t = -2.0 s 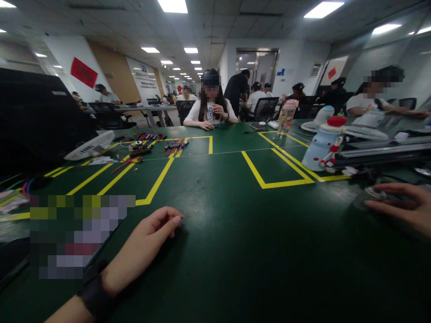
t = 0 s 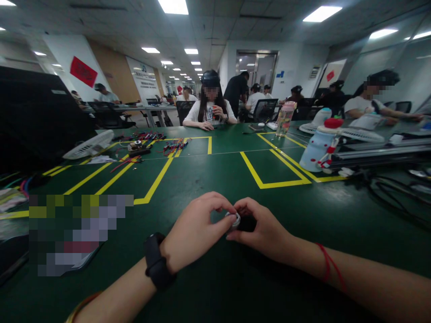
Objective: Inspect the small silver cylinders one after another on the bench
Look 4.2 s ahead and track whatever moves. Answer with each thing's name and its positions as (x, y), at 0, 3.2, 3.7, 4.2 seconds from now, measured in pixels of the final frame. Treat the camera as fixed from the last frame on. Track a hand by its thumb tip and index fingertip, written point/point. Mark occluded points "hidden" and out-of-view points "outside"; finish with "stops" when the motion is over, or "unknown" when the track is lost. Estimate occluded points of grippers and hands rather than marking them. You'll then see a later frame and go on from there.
small silver cylinder: (233, 222) (368, 197) stops
left hand: (235, 215)/(238, 217) (172, 205)/(179, 214) stops

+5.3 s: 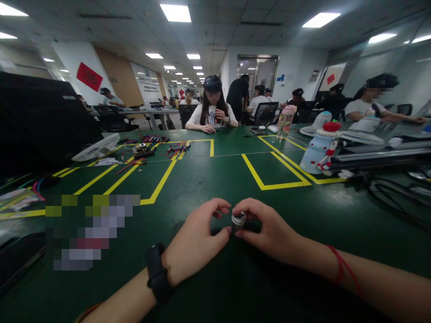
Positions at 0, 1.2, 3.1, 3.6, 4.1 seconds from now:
small silver cylinder: (238, 221) (288, 190) (360, 195) (360, 195) hidden
left hand: (230, 228)/(236, 211) (200, 213)/(201, 215) (184, 214)/(185, 217) stops
right hand: (241, 235)/(234, 214) (286, 199)/(288, 183) (368, 187)/(374, 186) (369, 187)/(370, 185) unknown

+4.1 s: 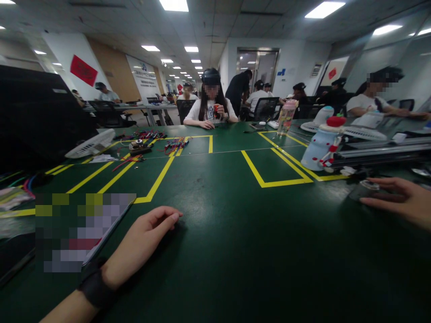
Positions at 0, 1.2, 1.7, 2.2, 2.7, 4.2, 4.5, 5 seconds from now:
small silver cylinder: hidden (234, 220) (235, 221) (238, 217) (343, 180) (360, 190) stops
left hand: (181, 214)/(183, 216) (234, 228)/(235, 219) (236, 214)/(240, 214) (230, 226)/(231, 226) (172, 206)/(175, 207) (176, 213)/(177, 216) stops

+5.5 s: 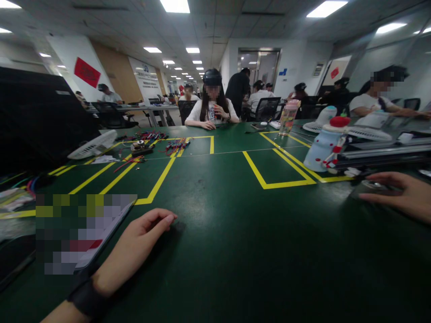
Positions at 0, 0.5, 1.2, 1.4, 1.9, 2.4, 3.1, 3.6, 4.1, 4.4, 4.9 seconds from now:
small silver cylinder: (363, 191) (280, 205) (233, 230) (224, 216) (234, 222) (236, 223) (237, 222) (309, 191) (365, 195) stops
left hand: (175, 216)/(176, 219) (208, 227)/(210, 211) (238, 238)/(237, 221) (229, 226)/(225, 215) (241, 237)/(239, 225) (238, 233)/(238, 210) (225, 225)/(229, 225) (186, 215)/(190, 213) (170, 218)/(172, 219) (172, 220)/(172, 223) (173, 222)/(175, 225)
right hand: (364, 193)/(368, 179) (286, 199)/(279, 195) (244, 221)/(227, 231) (255, 211)/(235, 207) (250, 236)/(236, 210) (239, 235)/(237, 210) (240, 236)/(234, 211) (305, 197)/(310, 182) (312, 202)/(317, 181) (229, 230)/(227, 229) (367, 183)/(371, 185)

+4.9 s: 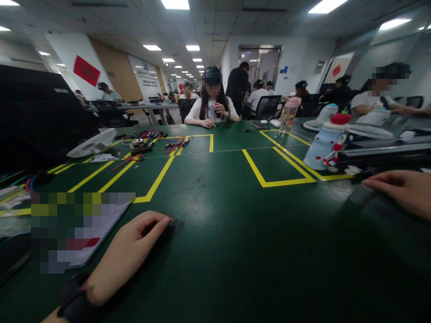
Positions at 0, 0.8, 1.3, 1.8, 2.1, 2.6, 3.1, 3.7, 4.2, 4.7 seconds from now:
small silver cylinder: (362, 193) (362, 193) (362, 193) (362, 193) (361, 194) (282, 206) (233, 236) (232, 223) stops
left hand: (170, 221)/(172, 224) (169, 223)/(171, 225) (168, 223)/(172, 227) (168, 224)/(171, 227) (167, 224)/(170, 228) (196, 229)/(198, 212) (233, 246)/(242, 226) (235, 235)/(238, 223) (229, 213)/(234, 210) (220, 209)/(223, 211)
right hand: (366, 182)/(370, 183) (367, 181)/(376, 183) (366, 185)/(371, 187) (369, 192)/(366, 186) (362, 197)/(369, 186) (286, 207)/(283, 190) (241, 220)/(231, 225) (238, 236)/(229, 212) (231, 238)/(233, 202) (233, 235)/(228, 211)

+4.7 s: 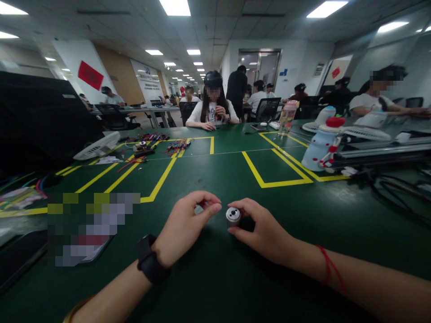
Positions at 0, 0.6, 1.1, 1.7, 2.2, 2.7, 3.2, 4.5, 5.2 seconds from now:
small silver cylinder: (233, 219) (295, 186) (347, 191) (347, 191) (347, 191) (347, 191) (347, 191) (222, 209) (231, 214)
left hand: (221, 207)/(223, 209) (185, 209)/(189, 207) (157, 212)/(162, 214) (162, 216)/(167, 217) (161, 218)/(166, 217) (161, 218)/(166, 220) (161, 218)/(166, 220) (229, 214)/(224, 203) (228, 217)/(232, 203)
right hand: (232, 232)/(228, 210) (292, 193)/(294, 179) (290, 205)/(289, 189) (332, 174)/(330, 173) (358, 179)/(361, 179) (356, 179)/(364, 180) (357, 185)/(362, 182) (243, 208)/(232, 203) (232, 229)/(229, 201)

